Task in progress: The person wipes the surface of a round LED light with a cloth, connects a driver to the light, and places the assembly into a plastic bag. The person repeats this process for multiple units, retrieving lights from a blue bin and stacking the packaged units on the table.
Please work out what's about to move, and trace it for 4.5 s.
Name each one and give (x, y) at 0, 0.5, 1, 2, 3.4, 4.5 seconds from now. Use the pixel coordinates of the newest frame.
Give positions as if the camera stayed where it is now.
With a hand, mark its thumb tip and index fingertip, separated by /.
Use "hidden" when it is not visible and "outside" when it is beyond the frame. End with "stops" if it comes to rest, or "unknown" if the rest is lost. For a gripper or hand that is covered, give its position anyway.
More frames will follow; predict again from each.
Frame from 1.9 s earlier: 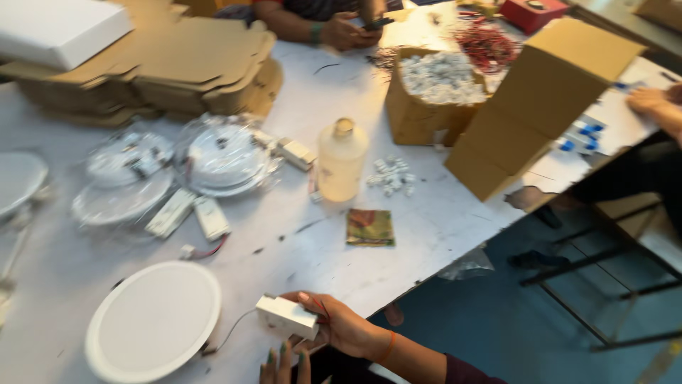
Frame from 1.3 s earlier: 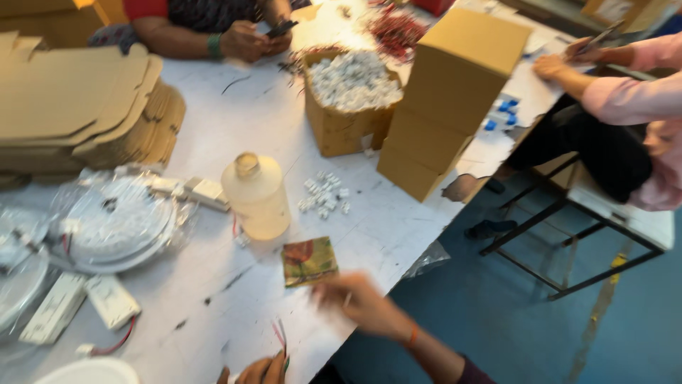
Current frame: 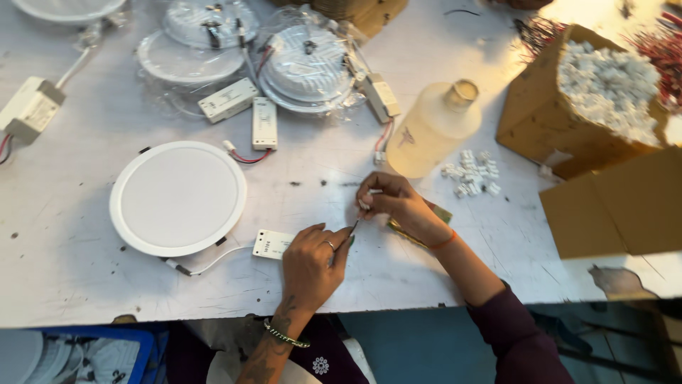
white LED driver box with wires: (274, 245) (272, 232) (273, 230) (278, 234) stops
small white wire connector: (370, 198) (366, 213) (363, 214) (372, 209) stops
left hand: (346, 239)/(347, 230) (347, 225)/(345, 222) (349, 226)/(347, 224) (352, 225)/(350, 222) (338, 221)/(343, 205) (347, 225)/(355, 214)
right hand: (364, 197)/(361, 199) (363, 214)/(357, 217) (362, 214)/(357, 216) (373, 214)/(366, 207) stops

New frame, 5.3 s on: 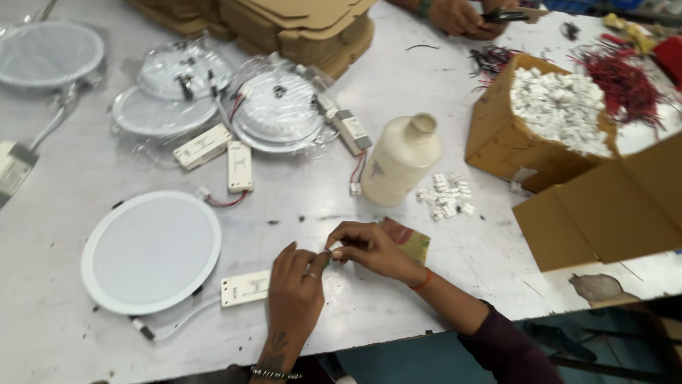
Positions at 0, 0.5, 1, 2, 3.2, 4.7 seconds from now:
white LED driver box with wires: (247, 288) (297, 246) stops
small white wire connector: (336, 254) (358, 200) (325, 190) stops
clear plastic bag: hidden hidden hidden hidden outside (350, 315)
left hand: (317, 267)/(325, 251) (228, 315)/(230, 303) (203, 350)/(202, 347) (206, 382)/(201, 377) outside (303, 368)/(304, 355)
right hand: (332, 255)/(326, 249) (375, 218)/(370, 205) outside outside outside (323, 370)/(309, 345)

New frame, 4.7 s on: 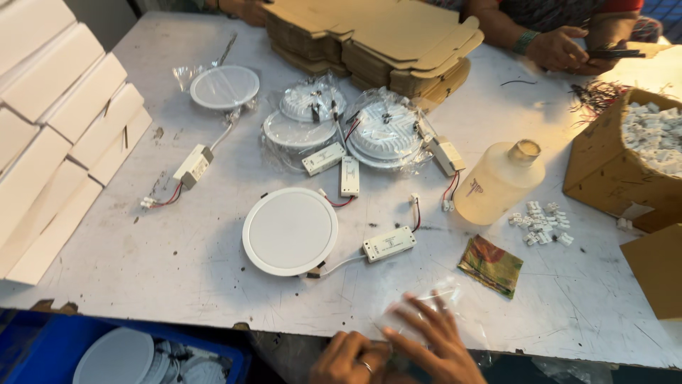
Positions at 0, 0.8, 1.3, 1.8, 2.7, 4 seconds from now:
clear plastic bag: (432, 318) (414, 357) (395, 348) (414, 381) (405, 349) (369, 366)
left hand: (381, 361)/(383, 349) (367, 311)/(370, 317) (362, 321)/(372, 334) (368, 346)/(380, 371) (364, 365)/(342, 376) (341, 350)/(349, 331)
right hand: (404, 362)/(394, 333) (389, 337)/(384, 325) (386, 330)/(389, 317) (375, 337)/(375, 328) (404, 360)/(408, 352) (392, 350)/(386, 329)

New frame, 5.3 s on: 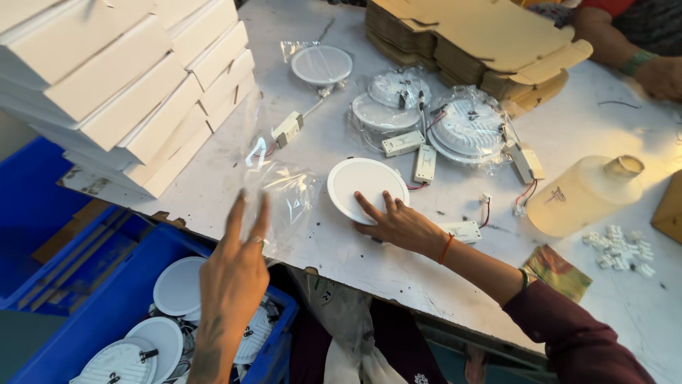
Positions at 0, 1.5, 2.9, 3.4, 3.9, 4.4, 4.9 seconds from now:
round white LED light: (368, 190) (430, 213) (398, 219) (363, 250) (352, 282) (395, 308) outside
white LED driver box with wires: (460, 231) (460, 231) (460, 231) (460, 231) (431, 212) (434, 210) (405, 265)
small white wire connector: (485, 198) (485, 198) (485, 198) (485, 198) (485, 198) (485, 198) (383, 208)
clear plastic bag: (275, 192) (439, 162) (415, 233) (381, 245) (357, 268) (395, 298) (431, 363)
left hand: (252, 249)/(256, 204) (364, 202)/(406, 174) (423, 265)/(417, 250) (348, 269)/(340, 255) (333, 301)/(342, 288) (393, 349)/(388, 324) outside/(431, 373)
right hand: (376, 224)/(350, 224) (468, 205)/(457, 175) (437, 236)/(441, 215) (425, 268)/(414, 233) (467, 230)/(468, 214) (471, 281)/(446, 276) (472, 339)/(458, 350)

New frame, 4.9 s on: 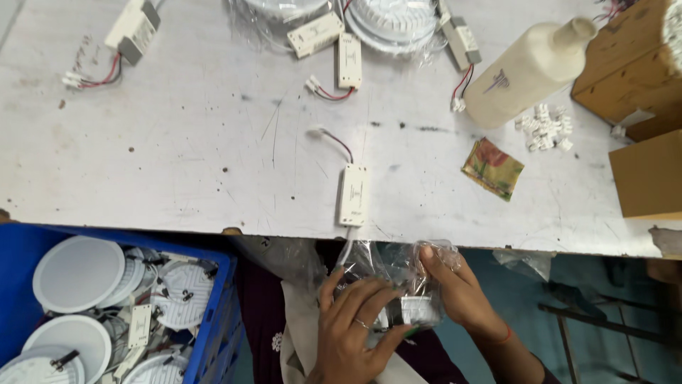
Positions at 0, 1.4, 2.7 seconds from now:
round white LED light: (396, 309) (403, 284) (395, 296)
white LED driver box with wires: (354, 195) (380, 173) (380, 173)
left hand: (412, 329)/(396, 295) (401, 293)/(397, 275) (408, 310)/(397, 279)
right hand: (427, 248)/(414, 260) (422, 286)/(447, 257) (399, 295)/(404, 289)

